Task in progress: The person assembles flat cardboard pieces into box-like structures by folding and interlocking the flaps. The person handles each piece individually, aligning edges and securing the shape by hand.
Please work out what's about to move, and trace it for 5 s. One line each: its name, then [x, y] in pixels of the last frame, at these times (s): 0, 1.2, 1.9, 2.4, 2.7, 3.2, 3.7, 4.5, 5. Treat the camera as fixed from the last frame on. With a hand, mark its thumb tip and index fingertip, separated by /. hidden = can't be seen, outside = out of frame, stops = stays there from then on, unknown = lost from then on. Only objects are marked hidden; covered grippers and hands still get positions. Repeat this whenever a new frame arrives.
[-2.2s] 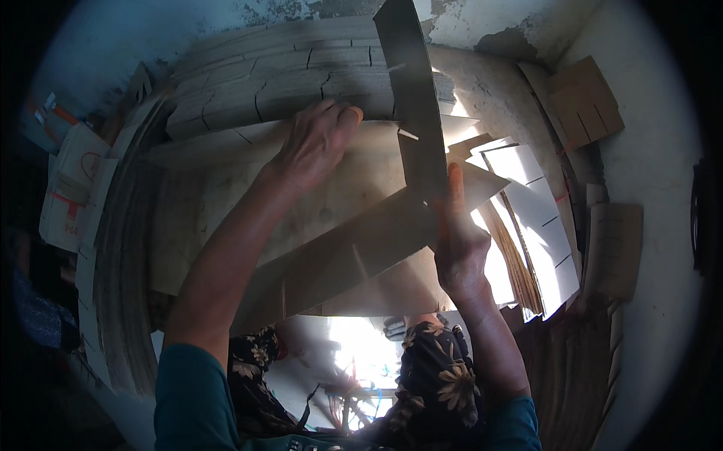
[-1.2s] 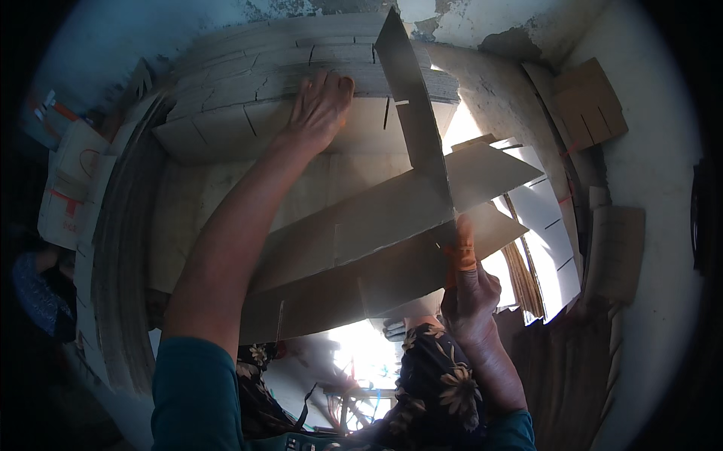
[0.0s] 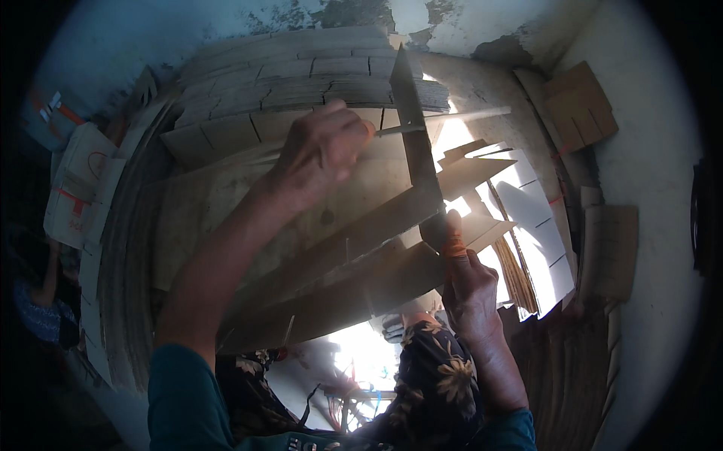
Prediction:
short slotted cardboard strip: [417, 149] [430, 237] stops
long slotted cardboard strip: [361, 293] [356, 284] [348, 287] [340, 288] [332, 289] stops
long slotted cardboard strip: [356, 239] [322, 244] stops
long slotted cardboard strip: [322, 141] [298, 206] stops
short slotted cardboard strip: [538, 225] [525, 216] [529, 202] [426, 203] [367, 225] [365, 231] [349, 232] [337, 245] [352, 257]
short slotted cardboard strip: hidden hidden hidden hidden [516, 270] [516, 270] [516, 270] [516, 270] [528, 227]
left hand: [349, 140]/[359, 136] [292, 294]/[286, 284] [301, 291]/[298, 274] [311, 299]/[308, 281] [312, 299]/[310, 286] [312, 298]/[310, 289] [312, 296]/[308, 289] [312, 292]/[309, 280] [257, 300]/[248, 278]
right hand: [436, 265]/[449, 233] [517, 277]/[536, 261] [539, 268]/[546, 265] [510, 281]/[531, 204] [458, 281]/[457, 212] [448, 276]/[433, 214] [438, 271]/[415, 212] [407, 287]/[399, 232] [518, 281]/[547, 258]

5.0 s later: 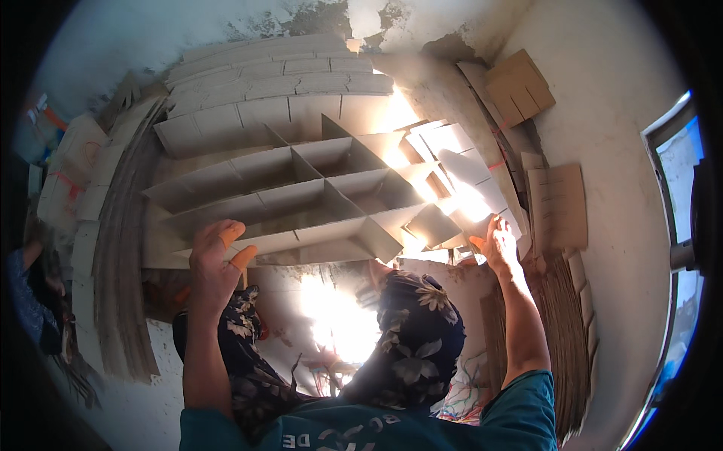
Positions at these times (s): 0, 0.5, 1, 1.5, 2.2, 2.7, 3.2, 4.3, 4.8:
long slotted cardboard strip: [307, 236] [307, 237] [312, 236] [306, 238] [292, 240] [288, 242] [289, 243] [296, 240] [297, 241]
short slotted cardboard strip: [469, 178] [467, 168] [470, 174] [463, 164] [247, 174] [241, 193] [249, 196] [265, 196] [273, 202]
left hand: [247, 251]/[240, 229] [251, 245]/[241, 230] [254, 240]/[243, 225] [256, 239]/[245, 223] [266, 244]/[263, 235] [269, 244]/[264, 237] stops
right hand: [472, 236]/[495, 213] [489, 227]/[494, 226] [488, 218]/[497, 217] [485, 223]/[487, 213] [379, 215]/[353, 169] [323, 227]/[302, 175] [318, 243]/[297, 193] [326, 251]/[303, 203] [335, 250]/[317, 206]

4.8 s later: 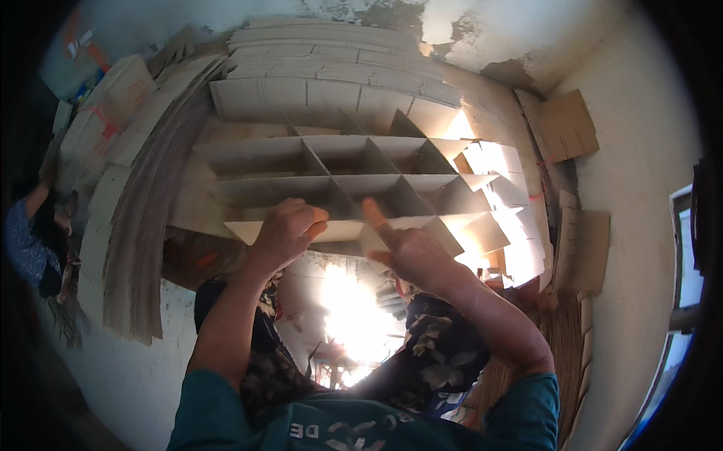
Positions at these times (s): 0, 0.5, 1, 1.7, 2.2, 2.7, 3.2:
long slotted cardboard strip: [348, 230] [364, 225] [355, 228] [302, 234] [297, 234] [296, 232] [291, 233]
short slotted cardboard strip: [514, 205] [515, 204] [531, 133] [239, 174] [243, 167] [242, 173] [249, 167]
left hand: [323, 229]/[322, 218] [310, 230]/[308, 203] [274, 238]/[268, 210] [280, 231]/[279, 222] stops
right hand: [384, 247]/[378, 200] [498, 257]/[522, 235] [553, 215]/[566, 172] [352, 216]/[336, 159] [336, 214]/[328, 154] [335, 224]/[321, 172] [333, 226]/[325, 176]

